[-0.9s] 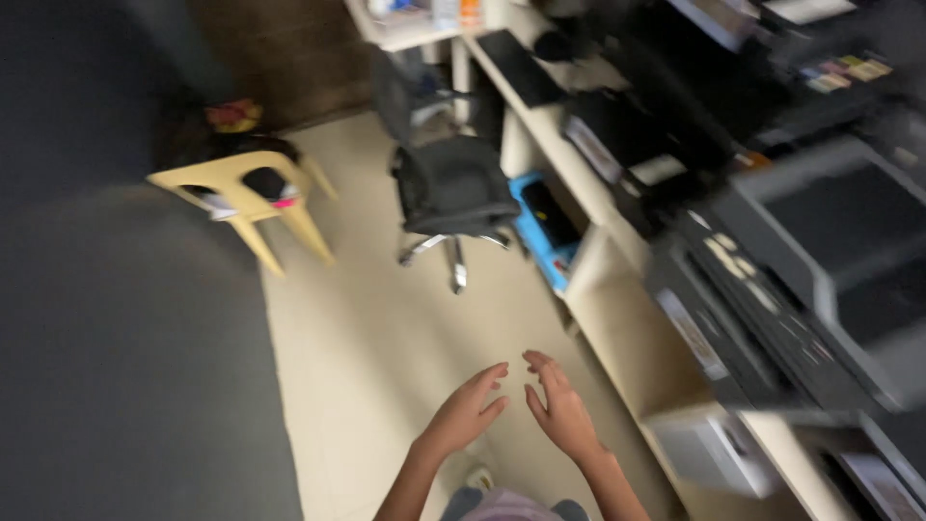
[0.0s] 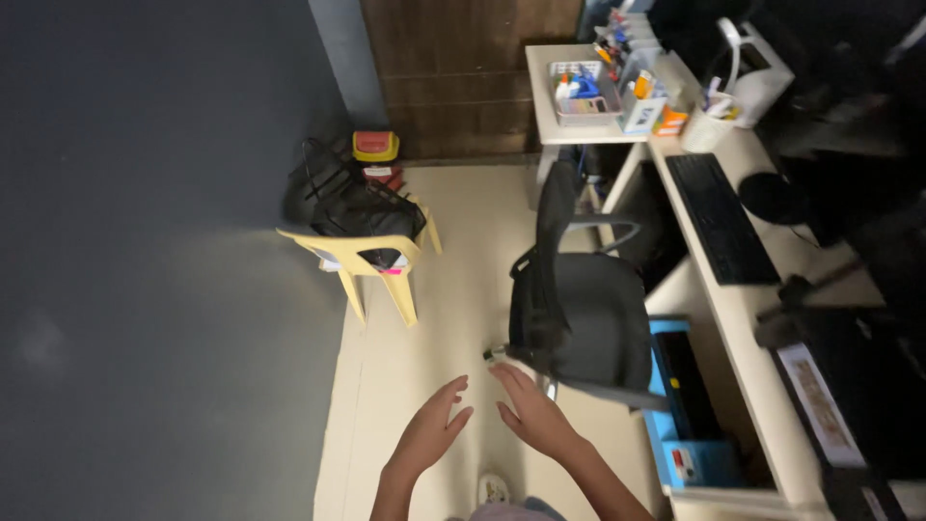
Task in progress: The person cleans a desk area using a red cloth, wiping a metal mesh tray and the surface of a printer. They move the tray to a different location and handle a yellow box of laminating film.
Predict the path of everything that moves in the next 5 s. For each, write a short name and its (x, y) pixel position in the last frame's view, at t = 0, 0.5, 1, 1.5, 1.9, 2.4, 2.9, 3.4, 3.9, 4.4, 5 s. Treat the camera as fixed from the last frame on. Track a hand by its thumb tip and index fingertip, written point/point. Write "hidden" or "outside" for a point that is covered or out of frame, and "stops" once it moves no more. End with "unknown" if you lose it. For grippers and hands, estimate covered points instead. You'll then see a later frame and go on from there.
roll of masking tape: hidden (553, 155) (553, 155) (553, 155) (553, 155) (553, 155) (577, 146) (599, 126) (604, 126) (595, 122) (592, 118)
blue-handled scissors: hidden (689, 224) (689, 224) (689, 224) (689, 224) (689, 224) (689, 224) (689, 224) (689, 224) (649, 158) (635, 140)
left hand: (471, 405)/(464, 372) (411, 332)/(409, 320) (459, 277)/(463, 266) (505, 160)/(511, 155) (526, 115)/(532, 113) (558, 133)/(564, 129) (580, 102)/(580, 102) (605, 81)/(615, 76) (611, 83)/(613, 85) (613, 74)/(605, 79) (617, 69)/(619, 80)
right hand: (500, 401)/(493, 362) (453, 288)/(450, 266) (472, 276)/(474, 256) (510, 167)/(517, 156) (530, 120)/(537, 114) (560, 112)/(565, 110) (586, 109)/(592, 107) (603, 100)/(615, 96) (618, 86)/(626, 85) (642, 99)/(655, 94) (636, 74)/(642, 69)

